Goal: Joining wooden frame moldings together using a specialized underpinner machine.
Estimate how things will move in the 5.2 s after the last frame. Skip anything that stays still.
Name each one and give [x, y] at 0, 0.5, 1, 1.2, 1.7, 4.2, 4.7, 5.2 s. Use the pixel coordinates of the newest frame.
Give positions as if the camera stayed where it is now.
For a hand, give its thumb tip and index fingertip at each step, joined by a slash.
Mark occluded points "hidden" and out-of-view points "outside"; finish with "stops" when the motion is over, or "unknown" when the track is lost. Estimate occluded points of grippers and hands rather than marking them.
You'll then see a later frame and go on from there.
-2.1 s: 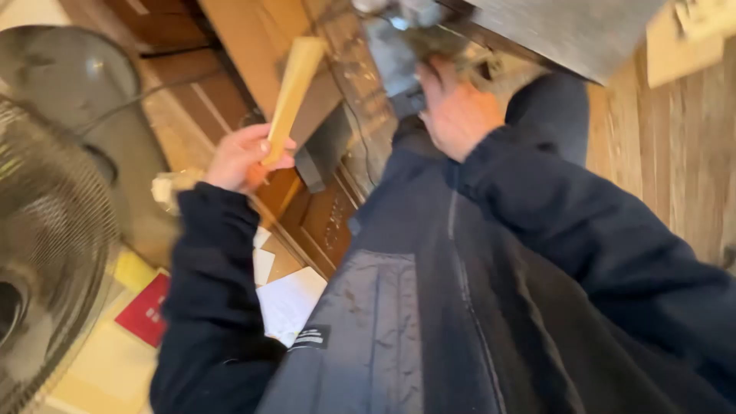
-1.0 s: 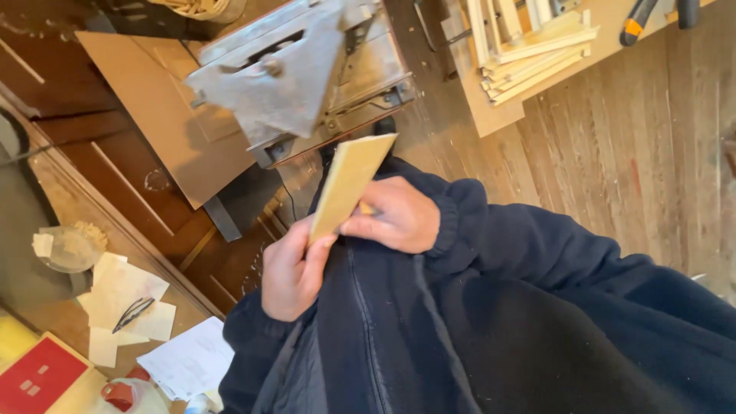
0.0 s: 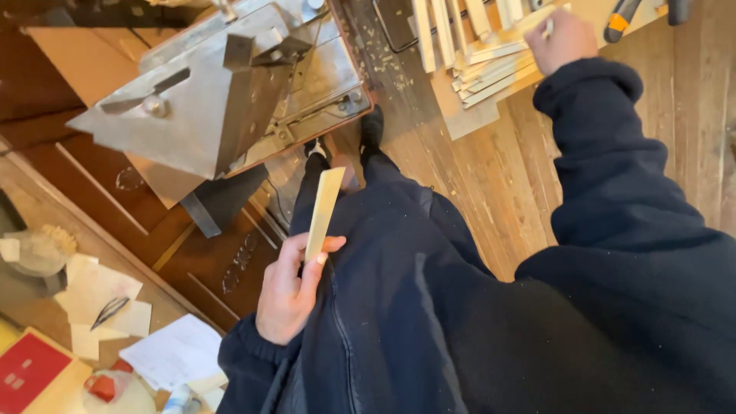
pale wooden frame molding: [323, 216] [318, 219] [339, 181] [351, 186] [286, 211] hidden hidden hidden
pale wooden frame molding: [512, 32] [527, 29] [418, 155] [373, 180] [297, 209] hidden hidden hidden
short wooden spacer strip: [549, 26] [493, 88] [424, 164] [392, 199] [322, 218] hidden hidden hidden
left hand: [319, 253]/[324, 239] [320, 256]/[321, 244] [314, 234]/[320, 219] [317, 234]/[318, 217] [248, 248]/[250, 233] unknown
right hand: [522, 32]/[535, 31] [526, 51]/[526, 41] [424, 159]/[412, 154] [368, 197]/[361, 192] [303, 220]/[300, 211] [215, 165]/[205, 160] [227, 155]/[217, 135] [226, 141]/[206, 108]

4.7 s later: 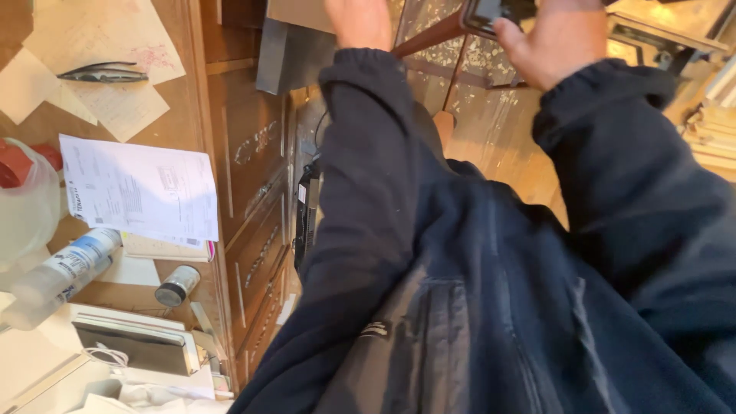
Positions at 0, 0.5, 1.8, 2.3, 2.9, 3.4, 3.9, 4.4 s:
pale wooden frame molding: hidden hidden outside outside [563, 2] outside outside outside
pale wooden frame molding: hidden hidden outside outside [561, 9] outside outside outside
short wooden spacer strip: hidden hidden [506, 71] outside outside outside outside outside
right hand: [509, 29]/[530, 1] [518, 14]/outside [560, 18]/[512, 45] [539, 3]/[529, 15] [518, 41]/[564, 1] [516, 35]/outside [512, 36]/outside [511, 44]/outside

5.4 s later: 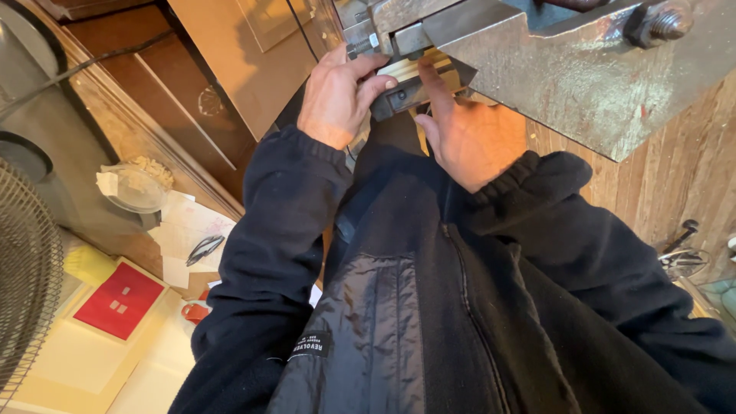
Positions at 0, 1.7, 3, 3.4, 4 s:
pale wooden frame molding: [405, 69] [409, 66] hidden hidden [431, 93]
pale wooden frame molding: [407, 75] [413, 73] hidden hidden [433, 99]
right hand: [422, 122]/[429, 55] [397, 134]/[400, 61] [424, 93]/[439, 64] [434, 122]/[433, 68] [439, 144]/[451, 78]

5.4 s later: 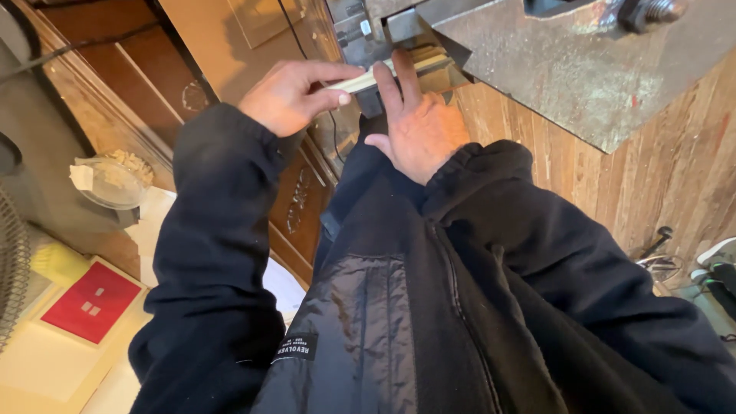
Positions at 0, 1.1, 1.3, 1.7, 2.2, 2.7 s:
left hand: [342, 100]/[355, 71] [334, 100]/[351, 75] [344, 97]/[361, 70] [345, 98]/[361, 72] [335, 99]/[351, 74] [328, 100]/[339, 81]

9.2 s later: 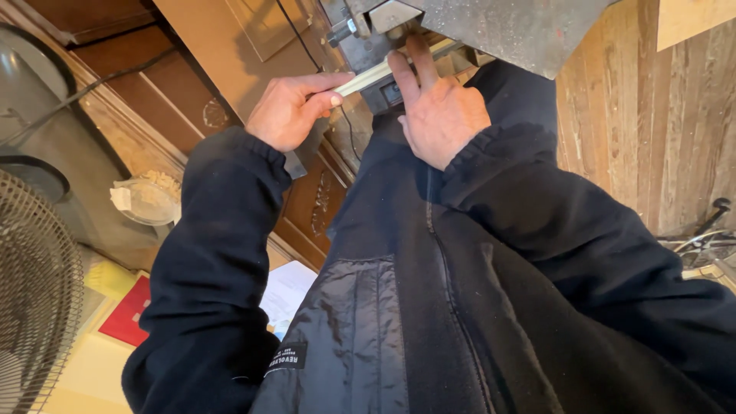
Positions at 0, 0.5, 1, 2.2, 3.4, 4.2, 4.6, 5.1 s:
pale wooden frame molding: [382, 69] [386, 63] [388, 57] [380, 71] [569, 99] [711, 52] [683, 73] outside
pale wooden frame molding: [384, 75] [389, 69] [390, 63] [384, 77] [594, 96] [710, 74] [674, 92] [722, 63]
short wooden spacer strip: hidden hidden hidden hidden [627, 89] outside outside outside
left hand: [334, 96]/[350, 75] [336, 94]/[351, 73] [340, 93]/[352, 73] [343, 103]/[353, 84] [552, 152]/[556, 140] [614, 99]/[697, 41] [605, 130]/[658, 61] [590, 80]/[575, 75]
right hand: [406, 121]/[403, 46] [408, 113]/[404, 47] [410, 112]/[405, 47] [406, 86]/[387, 54] [650, 77]/[633, 69] outside/[710, 32] [718, 60]/[707, 62] outside

